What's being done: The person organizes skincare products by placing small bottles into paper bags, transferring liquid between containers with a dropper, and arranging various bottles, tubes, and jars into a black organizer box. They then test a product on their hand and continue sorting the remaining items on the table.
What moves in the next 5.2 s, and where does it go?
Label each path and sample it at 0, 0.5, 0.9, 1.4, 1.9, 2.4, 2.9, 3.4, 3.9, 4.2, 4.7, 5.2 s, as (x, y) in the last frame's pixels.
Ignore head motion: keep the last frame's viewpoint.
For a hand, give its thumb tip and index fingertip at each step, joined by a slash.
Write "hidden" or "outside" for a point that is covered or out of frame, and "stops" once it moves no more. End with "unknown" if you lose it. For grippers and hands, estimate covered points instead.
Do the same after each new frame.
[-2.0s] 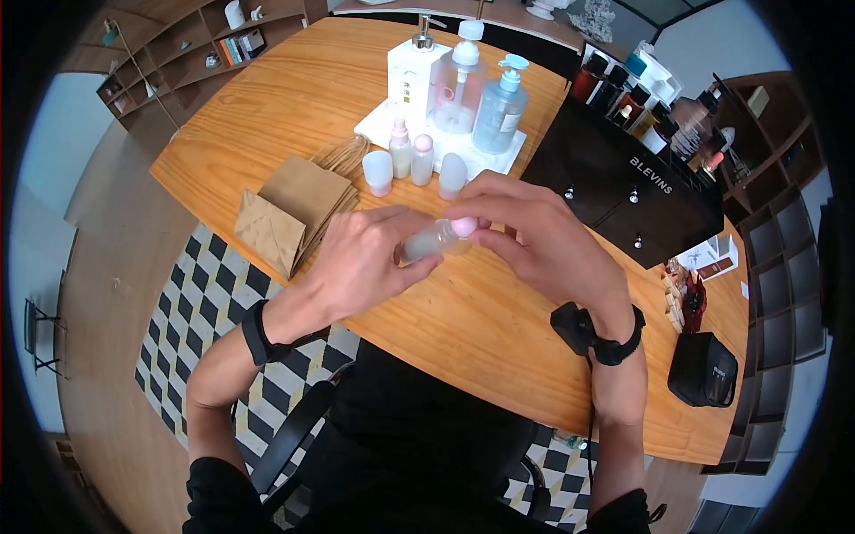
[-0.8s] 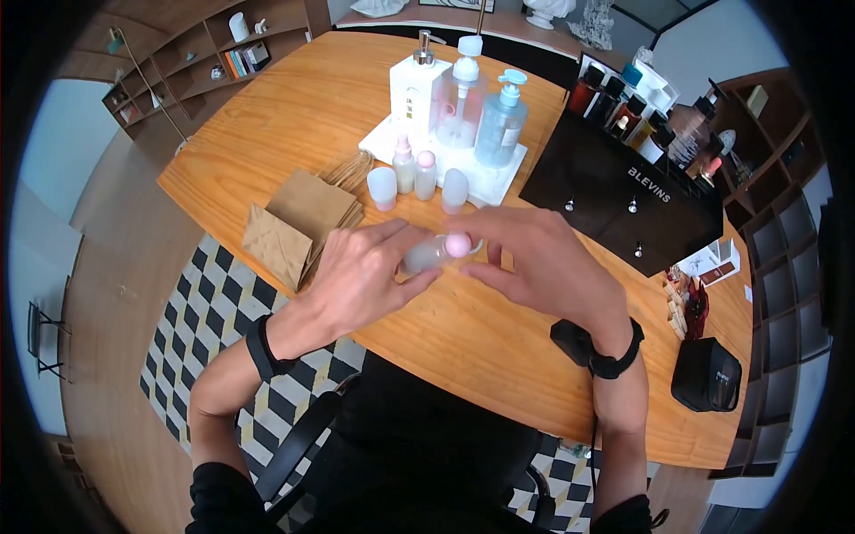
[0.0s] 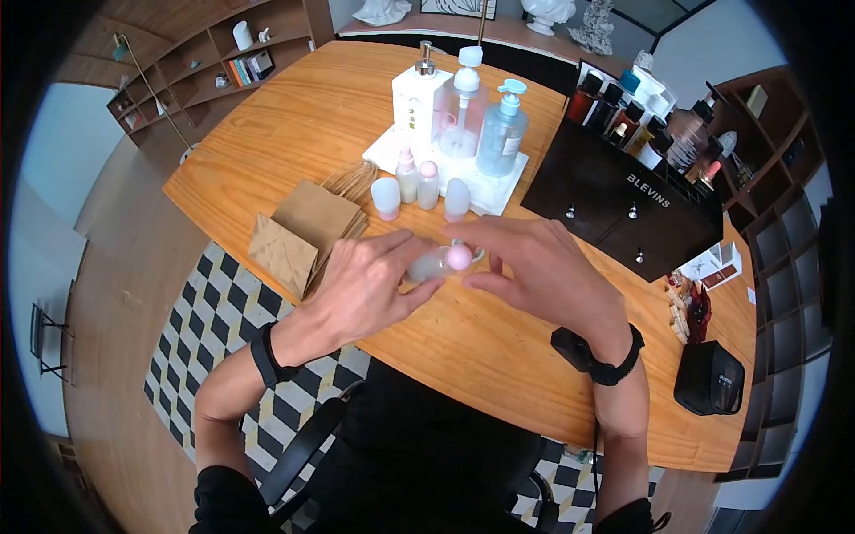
small frosted bottle with round pink cap: (438, 263) (442, 266) (446, 274) (347, 132) (443, 273) (418, 241) (397, 231) (343, 201) stops
brown paper bag with handles: (303, 234) (303, 234) (303, 234) (303, 234) (303, 234) (303, 234) (303, 228) (299, 254) (332, 261) (316, 231) (331, 287) (360, 321)
left hand: (433, 280)/(429, 253) (433, 283)/(428, 254) (429, 292)/(429, 260) (345, 170)/(338, 147) (432, 297)/(421, 271) (364, 291)/(333, 236) (304, 278)/(245, 210) (265, 338)/(245, 234) (273, 323)/(291, 212) (239, 223)/(292, 181) (250, 247)/(315, 204) (256, 300)/(331, 231)
right hand: (462, 272)/(465, 251) (455, 279)/(470, 260) (456, 266)/(466, 257) (510, 228)/(516, 216) (446, 283)/(452, 254) (432, 251)/(436, 243) (427, 237)/(427, 215) (358, 251)/(344, 212) (422, 225)/(429, 207) (408, 268)/(390, 242) (420, 334)/(362, 326) (392, 373)/(366, 339)

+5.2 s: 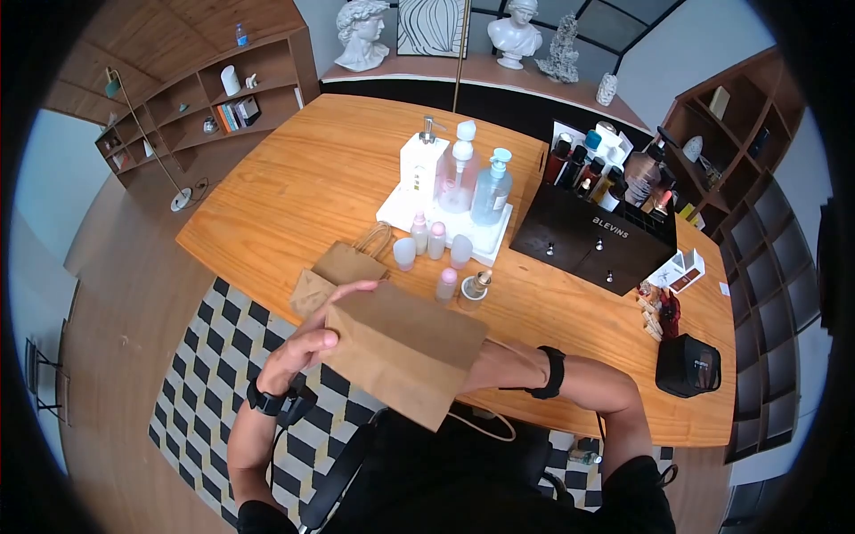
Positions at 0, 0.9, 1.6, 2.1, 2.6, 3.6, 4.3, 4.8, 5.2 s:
small frosted bottle with round pink cap: (446, 284) (446, 284) (449, 267) (406, 322) (400, 337) hidden hidden hidden hidden
brown paper bag with handles: (403, 351) (345, 325) (338, 320) (374, 336) (380, 333) (352, 340) (397, 342) (400, 337) (281, 250)
left hand: (340, 341)/(376, 285) (266, 294)/(316, 281) (263, 288)/(323, 283) (307, 291)/(367, 299) (304, 293)/(370, 293) (322, 296)/(391, 296) (343, 298)/(386, 310) (360, 360)/(352, 344) (263, 274)/(260, 281)
right hand: (434, 386)/(412, 363) (442, 307)/(434, 299) (476, 282)/(476, 256) (427, 334)/(415, 316) (458, 322)/(445, 315) (421, 358)/(422, 345) (440, 356)/(440, 339) (435, 349)/(442, 340) (449, 333)/(444, 314)

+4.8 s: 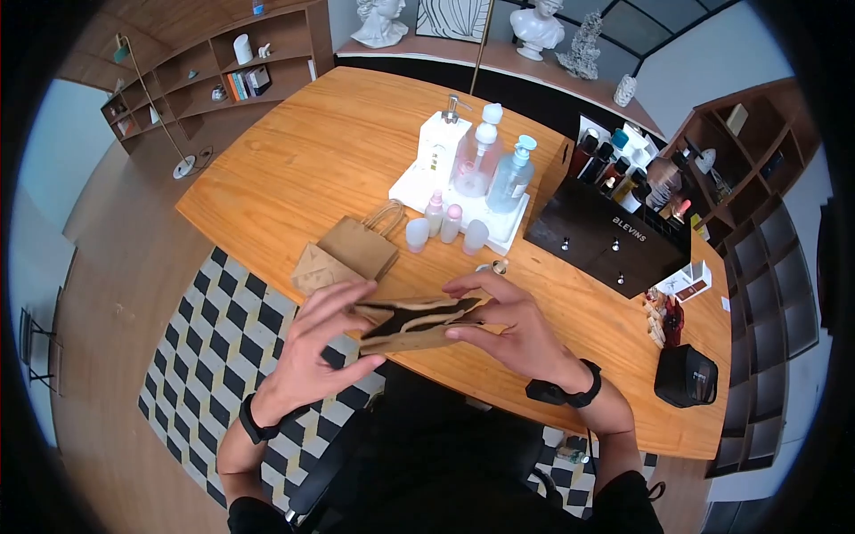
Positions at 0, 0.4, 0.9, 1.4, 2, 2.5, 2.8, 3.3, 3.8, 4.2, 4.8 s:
brown paper bag with handles: (414, 324) (289, 222) (279, 192) stops
frosted squeeze tube: (417, 232) (417, 232) (417, 232) (417, 232) (417, 232) (417, 232) (417, 232) (416, 234) (460, 268) (486, 278) (478, 320)
pink tube cap: (415, 247) (415, 247) (415, 247) (415, 247) (415, 247) (415, 247) (415, 247) (417, 246) (481, 274) (508, 266) (482, 294)
left hand: (368, 346)/(360, 329) (267, 247)/(262, 254) (264, 209)/(257, 217) (325, 286)/(303, 262) (360, 301)/(315, 241) (356, 299)/(315, 235) (394, 265)/(385, 218) (417, 240)/(409, 221) (441, 271)/(444, 267) (454, 309)/(460, 283) (479, 340)/(475, 317)
right hand: (450, 340)/(456, 330) (466, 324)/(462, 303) (501, 296)/(496, 280) (547, 242)/(548, 233) (549, 259)/(551, 253) (553, 261)/(555, 252) (556, 261)/(558, 254) (554, 268)/(559, 264) (510, 284)/(513, 263) (517, 276)/(514, 241) (490, 296)/(486, 273)

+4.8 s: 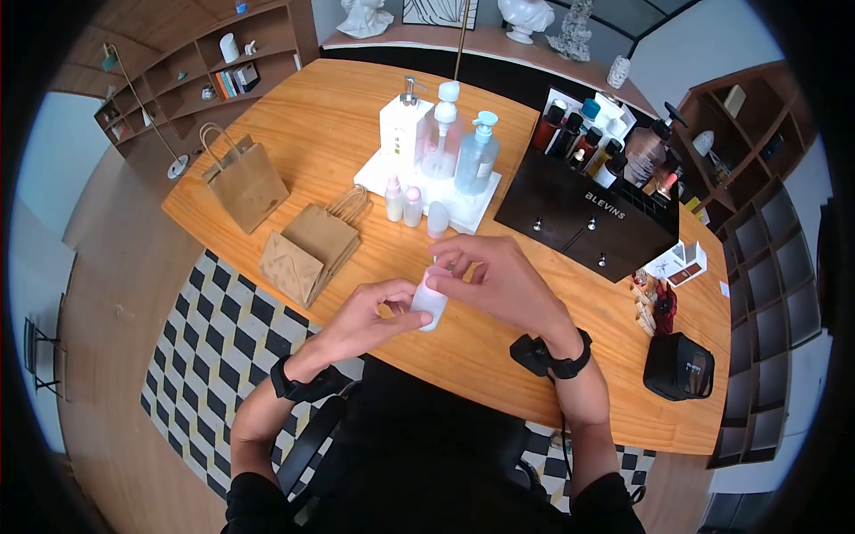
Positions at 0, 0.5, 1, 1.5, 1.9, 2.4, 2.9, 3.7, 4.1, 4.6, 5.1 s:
frosted squeeze tube: (427, 304) (416, 304) (401, 323) (399, 316) (400, 315) (403, 302) (395, 291) (401, 275) (411, 268) (415, 270) (417, 271)
pink tube cap: (437, 278) (420, 298) (408, 325) (418, 316) (420, 312) (452, 284) (486, 264) hidden hidden hidden hidden
left hand: (429, 326)/(428, 302) (411, 315)/(405, 296) (398, 341)/(399, 316) (409, 333)/(398, 308) (406, 330)/(397, 305) (407, 315)/(398, 296) (397, 305)/(389, 283) (403, 290)/(394, 269) (410, 283)/(403, 261) (415, 285)/(407, 264) (416, 284)/(409, 264)
right hand: (433, 279)/(432, 255) (404, 301)/(425, 286) (397, 327)/(413, 311) (408, 325)/(404, 283) (418, 329)/(412, 288) (456, 295)/(449, 271) (488, 263)/(489, 251) (468, 245)/(475, 247) (468, 245)/(475, 248) (464, 248)/(469, 249) (477, 241)/(479, 243)

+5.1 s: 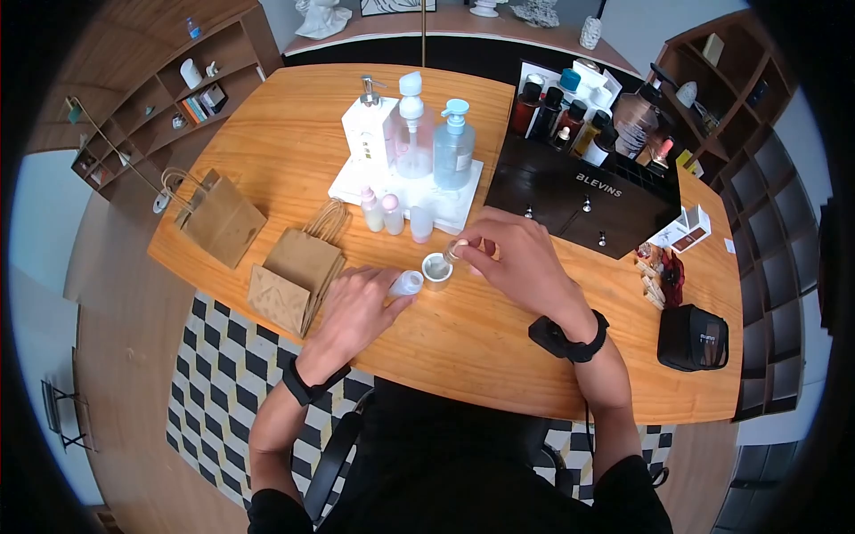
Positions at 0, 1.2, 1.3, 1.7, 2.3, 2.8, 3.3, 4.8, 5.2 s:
frosted squeeze tube: (406, 284) (410, 287) (410, 287) (409, 287) (408, 285) (398, 286) (400, 286) (407, 313) (404, 316)
pink tube cap: hidden hidden hidden hidden hidden hidden (480, 263) (428, 306) (423, 312)
dropper with gold collar: (453, 252) (437, 269) (436, 269) (431, 275) (436, 268) (443, 260) stops
left hand: (407, 299)/(397, 278) (415, 302)/(402, 281) (414, 303)/(401, 281) (414, 302)/(401, 282) (411, 301)/(399, 282) (400, 300)/(390, 280) (404, 301)/(389, 284) (414, 326)/(406, 303) (413, 326)/(406, 302)
right hand: (463, 248)/(465, 249) (448, 269)/(449, 263) (447, 269)/(448, 264) (443, 274)/(446, 269) (445, 271)/(450, 264) (453, 257)/(452, 254) (482, 265)/(480, 254) (433, 322)/(414, 275) (432, 328)/(420, 295)

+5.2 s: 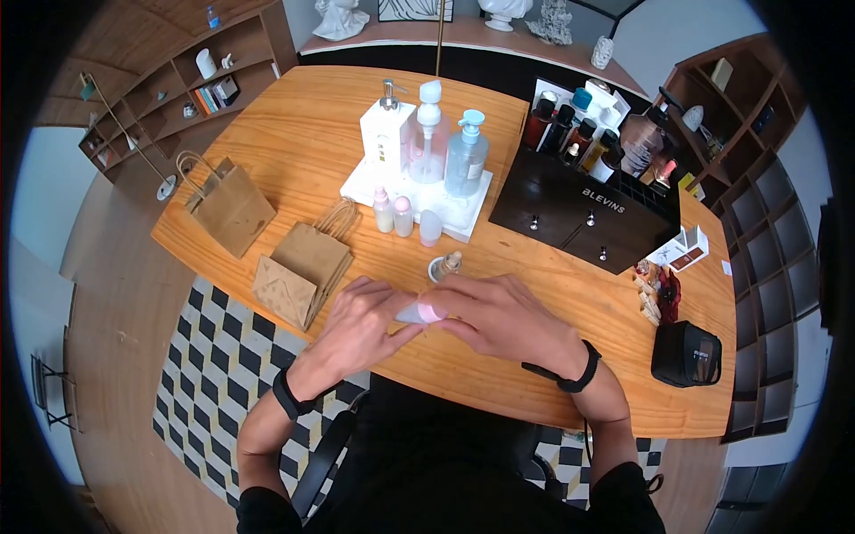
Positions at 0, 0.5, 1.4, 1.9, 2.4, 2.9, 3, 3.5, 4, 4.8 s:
brown paper bag with handles: (302, 272) (302, 272) (287, 275) (331, 295) (347, 297) (413, 329) (433, 349) (438, 346) (386, 300) (396, 313)
frosted squeeze tube: (412, 314) (409, 316) (432, 272) (477, 223) (468, 290) hidden hidden hidden (381, 307) hidden
pink tube cap: (430, 311) (428, 313) (459, 272) (520, 226) (507, 278) hidden hidden hidden (414, 301) hidden
left hand: (419, 325)/(413, 301) (420, 333)/(413, 297) (268, 313)/(229, 258) (284, 344)/(284, 255) (293, 320)/(304, 249) (344, 325)/(374, 263) (363, 335)/(393, 273) (360, 321)/(401, 275) (307, 281)/(366, 272) (370, 329)/(355, 319)
right hand: (439, 327)/(429, 294) (438, 326)/(436, 303) (461, 289)/(462, 264) (511, 244)/(514, 205) (507, 298)/(495, 258) (471, 355)/(465, 342) (473, 379)/(465, 366) (465, 379)/(452, 360) (463, 311)/(457, 290) (446, 320)/(463, 307)

